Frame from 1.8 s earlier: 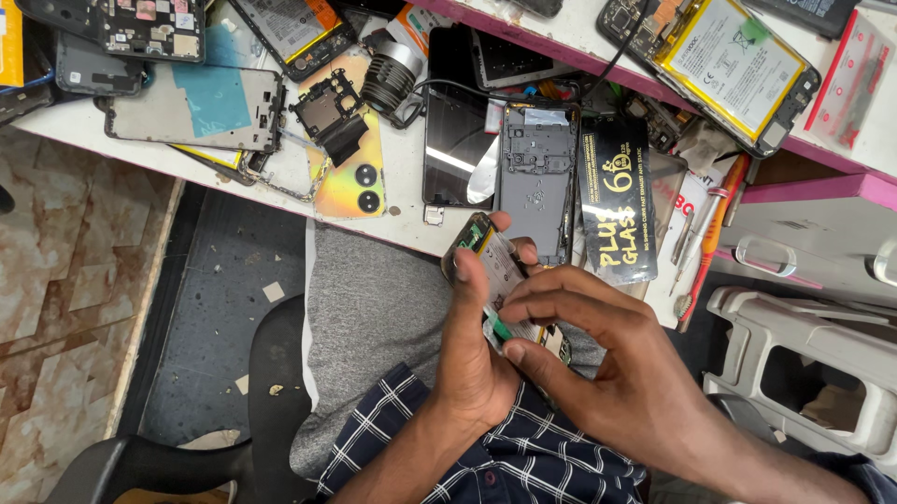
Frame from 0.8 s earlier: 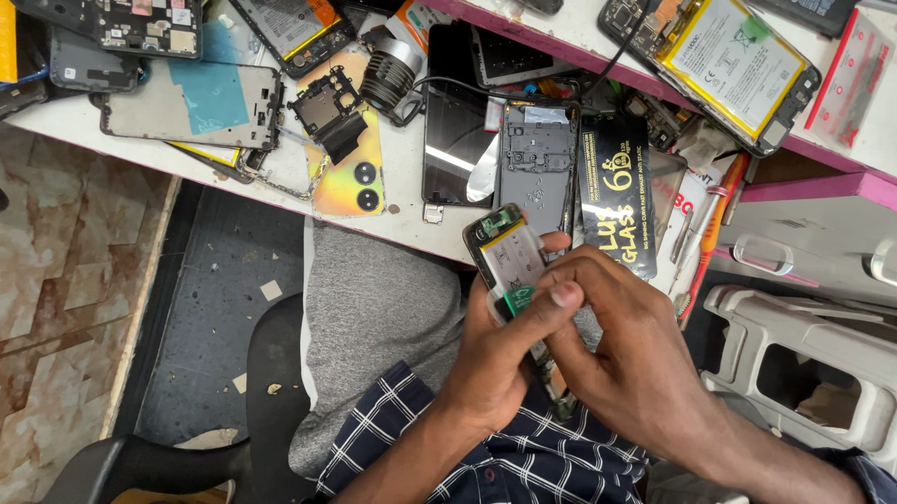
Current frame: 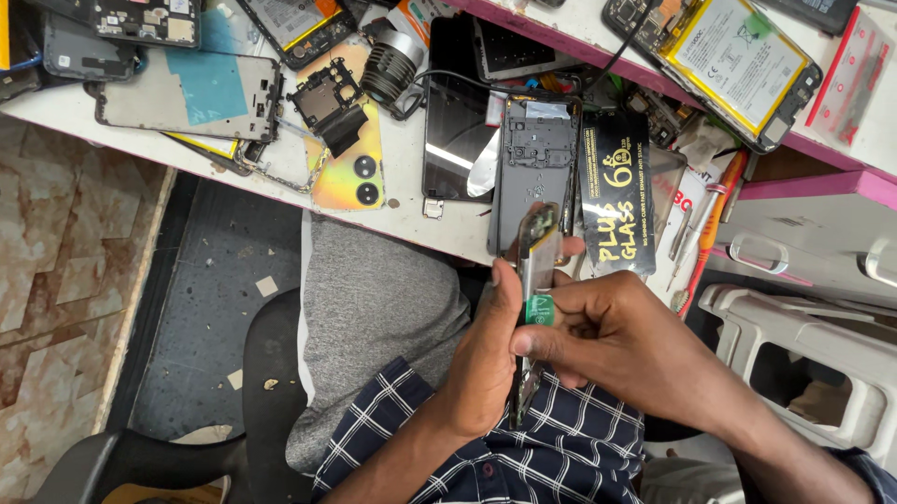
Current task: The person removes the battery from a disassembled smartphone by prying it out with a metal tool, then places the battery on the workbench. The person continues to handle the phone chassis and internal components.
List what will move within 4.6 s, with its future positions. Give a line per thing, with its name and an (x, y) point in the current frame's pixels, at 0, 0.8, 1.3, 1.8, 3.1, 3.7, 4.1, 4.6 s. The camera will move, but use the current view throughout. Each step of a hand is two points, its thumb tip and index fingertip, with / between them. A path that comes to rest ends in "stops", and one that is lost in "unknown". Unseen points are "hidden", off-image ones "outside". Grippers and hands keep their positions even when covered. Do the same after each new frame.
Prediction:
opened smartphone chassis: (533, 311) (543, 315) (552, 290) (547, 306) (532, 316) (522, 320) (527, 336) (530, 353)
white phone battery with yellow edges and green tab: (540, 283) (554, 278) (563, 267) (561, 275) (540, 289) (531, 293) (540, 300) (537, 318)
left hand: (487, 267)/(554, 225) (540, 287)/(560, 241) (525, 295)/(529, 290) (527, 279)/(537, 266) (501, 278)/(556, 249) (501, 279)/(542, 247) (507, 268)/(562, 300) (482, 270)/(548, 330)
right hand: (529, 343)/(548, 361) (555, 309)/(548, 348) (554, 302)/(548, 340) (551, 307)/(549, 349) (534, 341)/(538, 370) (528, 343)/(530, 365) (520, 339)/(532, 370) (513, 353)/(536, 393)

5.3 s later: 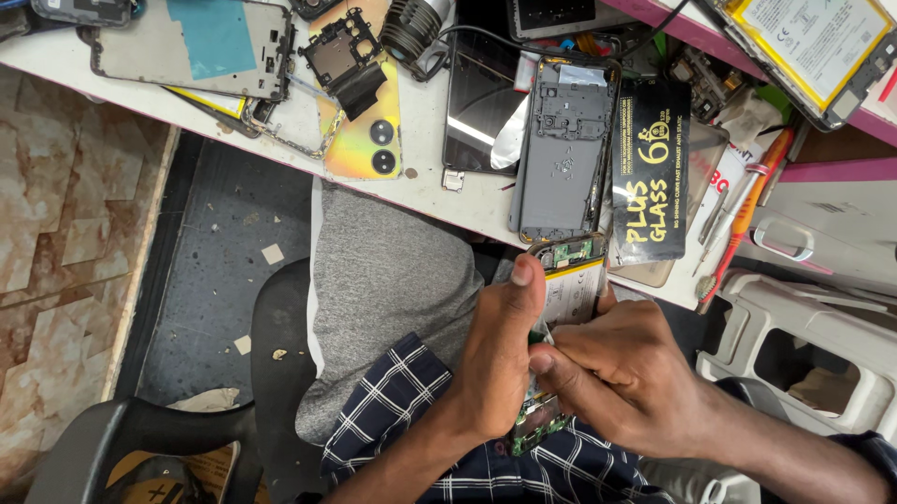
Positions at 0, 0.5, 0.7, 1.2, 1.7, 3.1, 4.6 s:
opened smartphone chassis: (555, 343) (536, 357) (515, 365) (532, 361) (558, 318) (526, 381) (532, 390)
white phone battery with yellow edges and green tab: (566, 308) (545, 329) (520, 348) (534, 330) (564, 288) (526, 352) (535, 367)
left hand: (511, 263)/(561, 327) (502, 287)/(578, 293) (479, 275)/(560, 310) (508, 245)/(571, 281) (535, 180)/(613, 229) (529, 267)/(574, 302) (515, 279)/(577, 313)
right hand: (541, 356)/(563, 389) (508, 396)/(545, 418) (497, 403)/(526, 420) (508, 366)/(538, 398) (532, 332)/(558, 365) (497, 377)/(511, 398) (509, 401)/(540, 429)

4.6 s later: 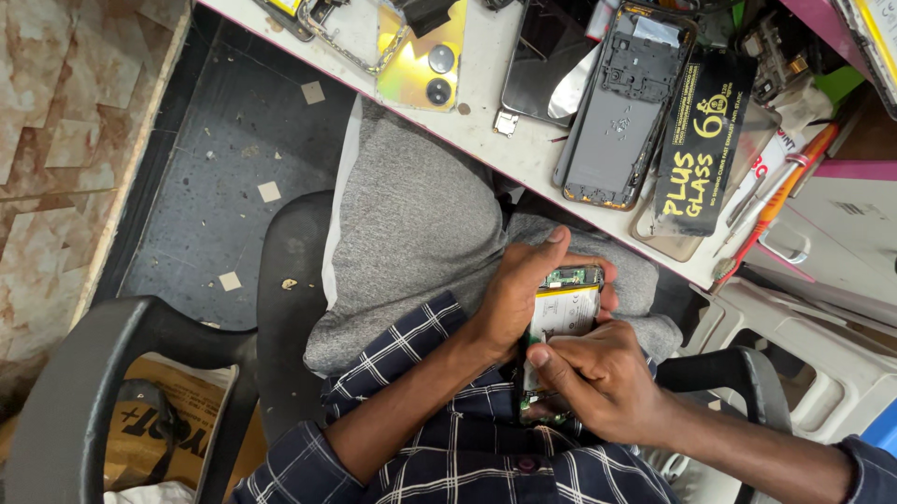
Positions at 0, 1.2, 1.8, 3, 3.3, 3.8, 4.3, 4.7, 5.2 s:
opened smartphone chassis: (558, 344) (558, 344) (554, 326) (519, 307) (522, 317) (526, 312) (520, 311) (506, 311) (517, 310)
white phone battery with yellow edges and green tab: (563, 322) (558, 325) (517, 355) (761, 187) (683, 191) (652, 238) (628, 231) (696, 164) (715, 135)
left hand: (555, 230)/(607, 273) (545, 230)/(605, 275) (521, 204)/(603, 270) (463, 144)/(566, 197) (478, 154)/(580, 216) (460, 143)/(582, 199) (440, 146)/(564, 182) (427, 155)/(538, 188) (450, 156)/(555, 197)
right hand: (536, 353)/(561, 384) (537, 358)/(563, 385) (546, 371)/(566, 407) (771, 184)/(835, 115) (678, 223)/(703, 155) (674, 252)/(655, 207) (679, 222)/(675, 275) (732, 179)/(711, 213) (744, 135)/(720, 178)

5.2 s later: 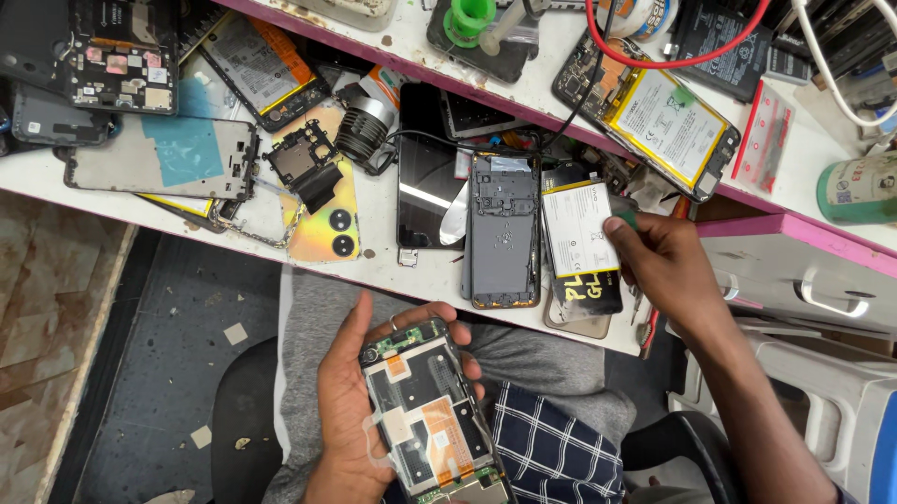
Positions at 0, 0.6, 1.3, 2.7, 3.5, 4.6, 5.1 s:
opened smartphone chassis: (433, 420) (463, 394) (509, 370) (473, 318) (505, 369) (444, 368) (458, 361)
clear plastic film: (428, 412) (457, 383) (474, 362) (465, 307) (526, 361) (456, 388) (487, 372)
left hand: (357, 300)/(447, 315) (369, 263)/(474, 271) (373, 295)/(430, 284) (361, 332)/(481, 275) (354, 280)/(477, 326) (338, 293)/(472, 276) (362, 292)/(487, 273)
right hand: (607, 221)/(604, 255) (533, 381)/(500, 342) (532, 344)/(505, 339) (538, 346)/(524, 298) (577, 311)/(559, 271) (534, 341)/(541, 337) (537, 364)/(549, 345)

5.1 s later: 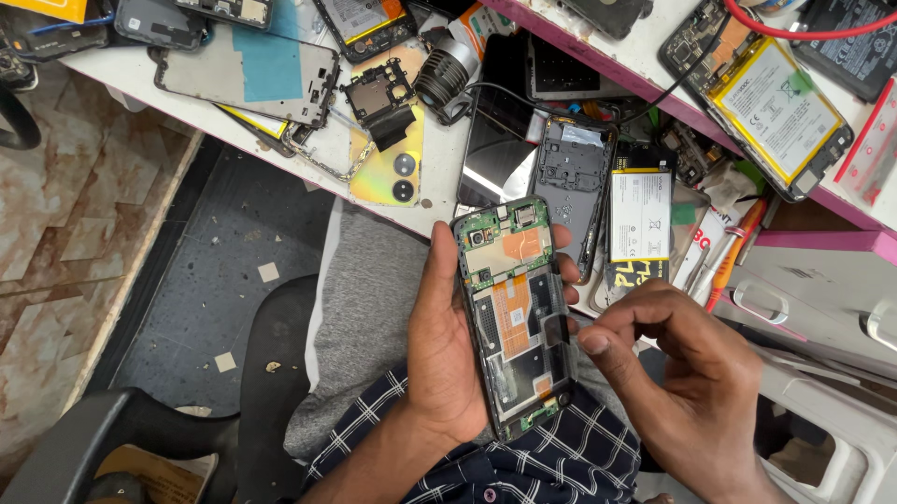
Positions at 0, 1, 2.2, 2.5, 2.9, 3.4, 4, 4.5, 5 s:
opened smartphone chassis: (514, 316) (519, 347) (504, 309) (503, 302) (513, 314) (504, 314) (502, 312) (517, 334) (472, 290)
clear plastic film: (535, 336) hidden (524, 335) (526, 329) (534, 325) (531, 327) (531, 345) (549, 363) (495, 307)
left hand: (429, 229)/(560, 234) (455, 273)/(558, 297) (408, 253)/(531, 239) (397, 285)/(520, 237) (440, 324)/(543, 254) (467, 386)/(528, 247) (388, 227)/(538, 242) (424, 190)/(570, 258) (362, 180)/(498, 211)
right hand: (590, 336)/(607, 320) (497, 375)/(503, 384) (528, 378)/(544, 362) (536, 354)/(591, 345) (527, 361)/(547, 388) (526, 364)/(525, 335) (543, 358)/(570, 394) (566, 377)/(613, 430) (534, 420)/(530, 378)

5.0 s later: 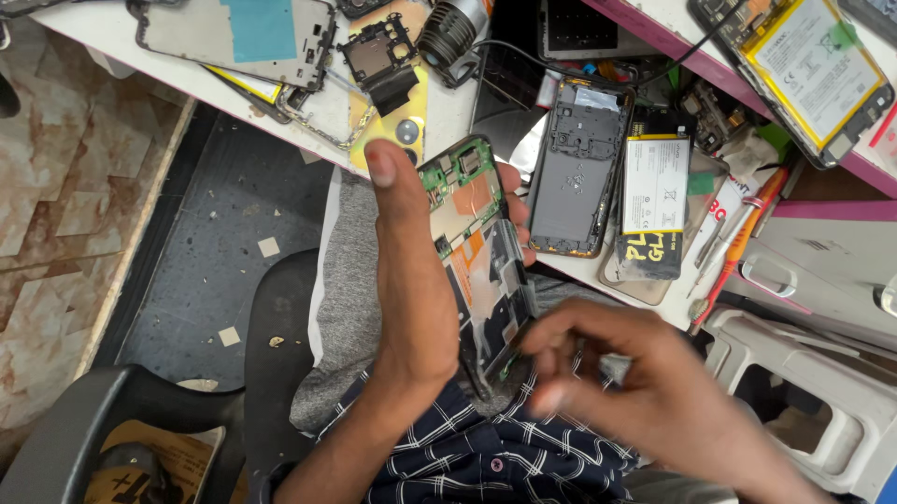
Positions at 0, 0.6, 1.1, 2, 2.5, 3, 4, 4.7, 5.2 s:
opened smartphone chassis: (476, 269) (458, 263) (479, 272) (482, 266) (475, 273) (487, 300) (491, 301) (493, 324) (482, 316)
clear plastic film: (502, 287) (512, 284) (517, 300) (519, 298) (538, 292) (545, 317) (548, 306) (552, 316) (552, 320)
left hand: (355, 144)/(504, 184) (368, 196)/(487, 185) (424, 179)/(519, 196) (373, 143)/(515, 187) (446, 208)/(513, 183) (380, 134)/(533, 198) (460, 245)/(521, 228) (459, 203)/(515, 238) (413, 192)/(510, 234)
right hand: (539, 405)/(534, 362) (514, 355)/(527, 346) (539, 342)/(540, 338) (492, 385)/(533, 336) (550, 333)/(562, 345) (573, 357)/(608, 375) (531, 327)/(545, 312) (559, 317)/(570, 342) (565, 314)/(553, 319)

